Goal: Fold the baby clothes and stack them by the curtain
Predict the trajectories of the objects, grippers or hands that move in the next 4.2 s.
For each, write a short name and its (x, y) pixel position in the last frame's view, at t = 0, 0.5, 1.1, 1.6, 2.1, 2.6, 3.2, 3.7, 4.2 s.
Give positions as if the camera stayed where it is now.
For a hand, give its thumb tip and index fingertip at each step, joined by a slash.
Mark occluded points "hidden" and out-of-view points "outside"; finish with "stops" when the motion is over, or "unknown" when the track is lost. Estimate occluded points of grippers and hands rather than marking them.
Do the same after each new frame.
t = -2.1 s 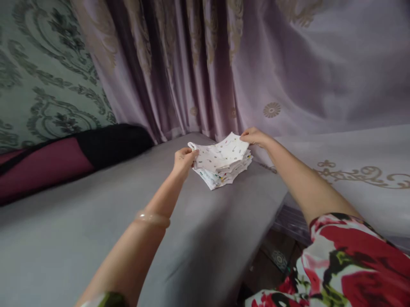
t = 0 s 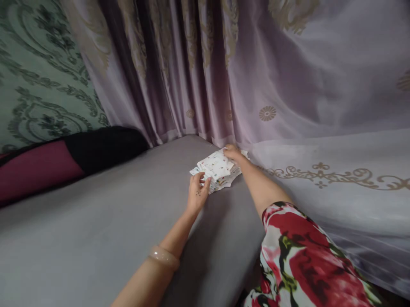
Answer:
left hand: (212, 178)/(208, 174) (201, 191)/(206, 191) (116, 238)/(116, 246) (3, 289)/(11, 288) unknown
right hand: (222, 148)/(222, 146) (172, 141)/(168, 138) (90, 196)/(86, 193) (58, 223)/(70, 209) (69, 219)/(79, 205) (68, 220)/(79, 205) (70, 219)/(79, 205) (45, 209)/(47, 203) outside

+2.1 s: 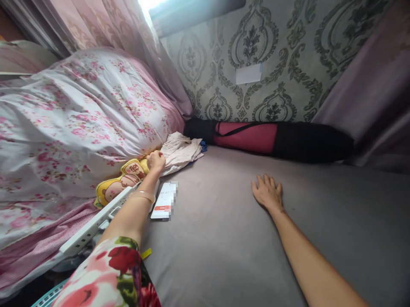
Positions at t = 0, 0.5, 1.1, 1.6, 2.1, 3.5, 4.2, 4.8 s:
pale pink long-sleeved baby shirt: (181, 151) (179, 151) (184, 148) (215, 155) (276, 177) (310, 238) (326, 226) (329, 230)
left hand: (166, 157)/(165, 155) (161, 158)/(157, 157) (172, 134)/(172, 135) (223, 129)/(220, 130) (306, 151)/(295, 143) (319, 192)/(312, 192) (335, 236)/(314, 231) (317, 211)/(297, 214)
right hand: (254, 182)/(259, 176) (254, 183)/(259, 177) (256, 183)/(259, 177) (261, 171)/(258, 166) (319, 157)/(304, 163) (319, 205)/(307, 194) (347, 188)/(346, 192) (356, 190)/(351, 191)

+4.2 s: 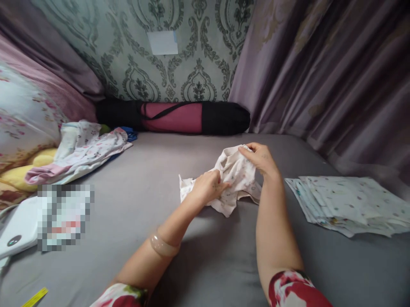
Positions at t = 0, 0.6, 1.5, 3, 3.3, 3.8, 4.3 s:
pale pink long-sleeved baby shirt: (229, 179) (230, 181) (215, 181) (198, 164) (202, 168) (205, 169) (207, 146)
left hand: (232, 184)/(221, 186) (224, 170)/(213, 177) (187, 150)/(184, 152) (154, 101)/(157, 105) (151, 127)/(146, 128) (151, 105)/(156, 110) unknown
right hand: (238, 148)/(240, 151) (239, 148)/(240, 150) (239, 166)/(237, 159) (254, 129)/(261, 128) (269, 134)/(269, 132) (263, 125)/(261, 125) (247, 104)/(255, 108)

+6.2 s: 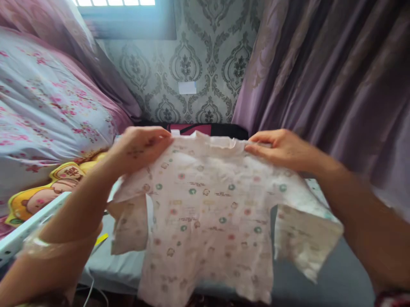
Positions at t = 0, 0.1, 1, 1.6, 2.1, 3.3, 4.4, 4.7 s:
pale pink long-sleeved baby shirt: (210, 217) (208, 226) (209, 198) (209, 188) (210, 190) (211, 187) (209, 187) (207, 186)
right hand: (248, 148)/(247, 148) (238, 162)/(238, 164) (224, 169)/(227, 170) (222, 162)/(222, 162) (214, 160)/(216, 162) (219, 163)/(217, 158) (244, 179)/(244, 176) (244, 175)/(240, 173)

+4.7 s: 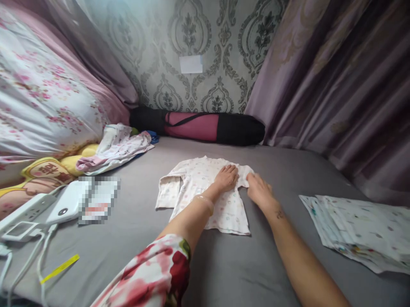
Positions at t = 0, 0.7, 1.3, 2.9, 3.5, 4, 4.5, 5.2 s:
left hand: (238, 176)/(238, 170) (237, 176)/(238, 170) (238, 175)/(239, 170) (239, 178)/(239, 170) (238, 178)/(238, 170) (238, 178)/(238, 170) (231, 180)/(232, 172) (160, 171)/(162, 168)
right hand: (255, 185)/(250, 180) (259, 187)/(260, 189) (263, 177)/(269, 179) (276, 183)/(275, 177) (242, 176)/(247, 171) (270, 187)/(272, 181) (251, 179)/(253, 171) (219, 170)/(221, 162)

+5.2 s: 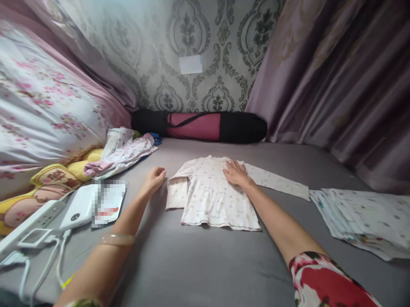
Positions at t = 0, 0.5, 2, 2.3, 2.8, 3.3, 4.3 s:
left hand: (167, 173)/(168, 170) (182, 168)/(185, 168) (158, 171)/(155, 169) (152, 170)/(149, 169) (147, 171)/(147, 172) unknown
right hand: (224, 169)/(226, 161) (196, 168)/(196, 161) (194, 168)/(196, 161) unknown

